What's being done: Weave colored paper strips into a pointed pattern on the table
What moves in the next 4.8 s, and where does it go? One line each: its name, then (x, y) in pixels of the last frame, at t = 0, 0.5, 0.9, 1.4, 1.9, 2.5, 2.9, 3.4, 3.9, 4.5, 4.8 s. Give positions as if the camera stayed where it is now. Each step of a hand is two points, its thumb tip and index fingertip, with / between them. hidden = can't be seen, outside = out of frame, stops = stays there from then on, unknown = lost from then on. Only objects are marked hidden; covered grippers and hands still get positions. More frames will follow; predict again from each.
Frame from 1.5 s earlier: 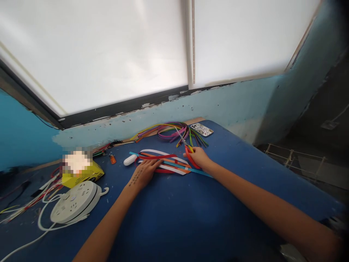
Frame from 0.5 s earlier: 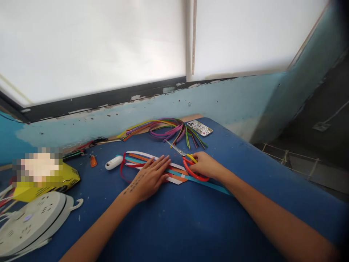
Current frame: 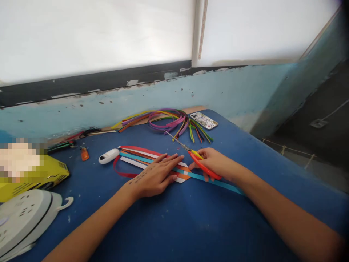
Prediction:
scissors with red and yellow handles: (191, 151) (190, 152) (191, 153) (190, 153) (188, 155) (197, 176) (194, 181) (194, 178) (195, 175) (194, 167) (195, 164)
right hand: (188, 169)/(192, 164) (189, 168)/(193, 166) (186, 169)/(193, 166) (186, 170)/(192, 166) (192, 172)/(193, 167) (205, 184)/(202, 179) (202, 182)/(202, 184) (200, 181)/(202, 183) (201, 182)/(202, 182) (196, 178)/(197, 174) (194, 178)/(201, 173)

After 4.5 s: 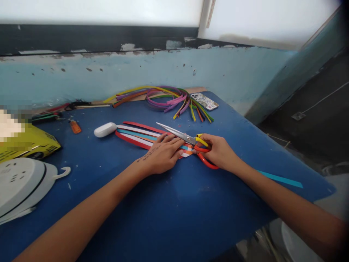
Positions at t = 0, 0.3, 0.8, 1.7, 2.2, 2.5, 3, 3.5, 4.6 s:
scissors with red and yellow handles: (194, 141) (195, 139) (195, 143) (211, 111) (198, 114) (200, 117) (208, 110) (204, 123) (210, 136)
right hand: (195, 151)/(197, 147) (194, 151)/(200, 147) (196, 152)/(201, 150) (202, 111)/(205, 128) (186, 121)/(197, 134) (188, 122)/(200, 137) (195, 113)/(204, 128) (204, 129)/(207, 129) (204, 163)/(200, 155)

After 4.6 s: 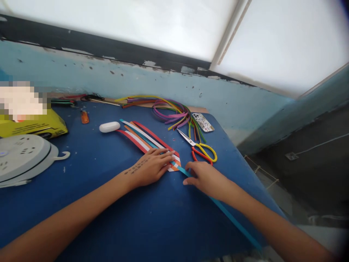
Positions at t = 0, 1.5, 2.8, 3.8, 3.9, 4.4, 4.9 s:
left hand: (171, 166)/(176, 161) (161, 167)/(179, 162) (172, 163)/(176, 162) (169, 163)/(176, 157) stops
right hand: (185, 180)/(184, 171) (176, 154)/(176, 156) (175, 157)/(176, 153) (177, 157)/(177, 154) (177, 157)/(179, 156) (199, 158)/(201, 157) (196, 161)/(199, 160)

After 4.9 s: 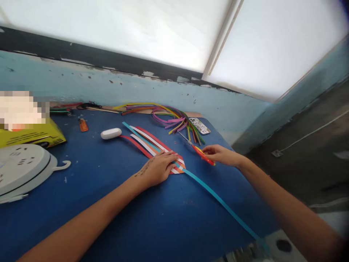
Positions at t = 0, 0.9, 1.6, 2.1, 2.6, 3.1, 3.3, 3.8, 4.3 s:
scissors with red and yellow handles: (196, 149) (192, 163) (205, 144) (195, 145) (194, 145) (191, 145) (191, 146) (192, 148) (190, 144)
right hand: (201, 161)/(203, 160) (190, 176)/(194, 170) (192, 152)/(195, 154) (186, 147)/(192, 159) (184, 150)/(195, 163) (181, 152)/(193, 162) (182, 153)/(194, 163) (183, 155)/(195, 163) (182, 150)/(193, 158)

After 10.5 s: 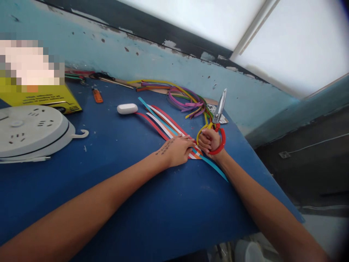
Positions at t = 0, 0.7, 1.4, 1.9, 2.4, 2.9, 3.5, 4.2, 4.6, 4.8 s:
scissors with red and yellow handles: (215, 123) (214, 123) (213, 123) (212, 121) (214, 123) (221, 122) (212, 124) (207, 121) stops
left hand: (190, 149)/(197, 148) (190, 149)/(196, 147) (189, 149)/(196, 148) (189, 149)/(196, 148) (189, 149)/(196, 147) (188, 148)/(195, 147) (187, 148)/(194, 146) (188, 148)/(196, 146) (182, 150)/(195, 151) (173, 147)/(189, 150)
right hand: (201, 130)/(211, 139) (200, 131)/(211, 141) (199, 130)/(210, 139) (200, 131)/(211, 142) (200, 133)/(212, 142) (206, 123)/(211, 136) (209, 130)/(211, 132) (206, 156)/(211, 155) (201, 181)/(206, 182) (183, 177)/(195, 188)

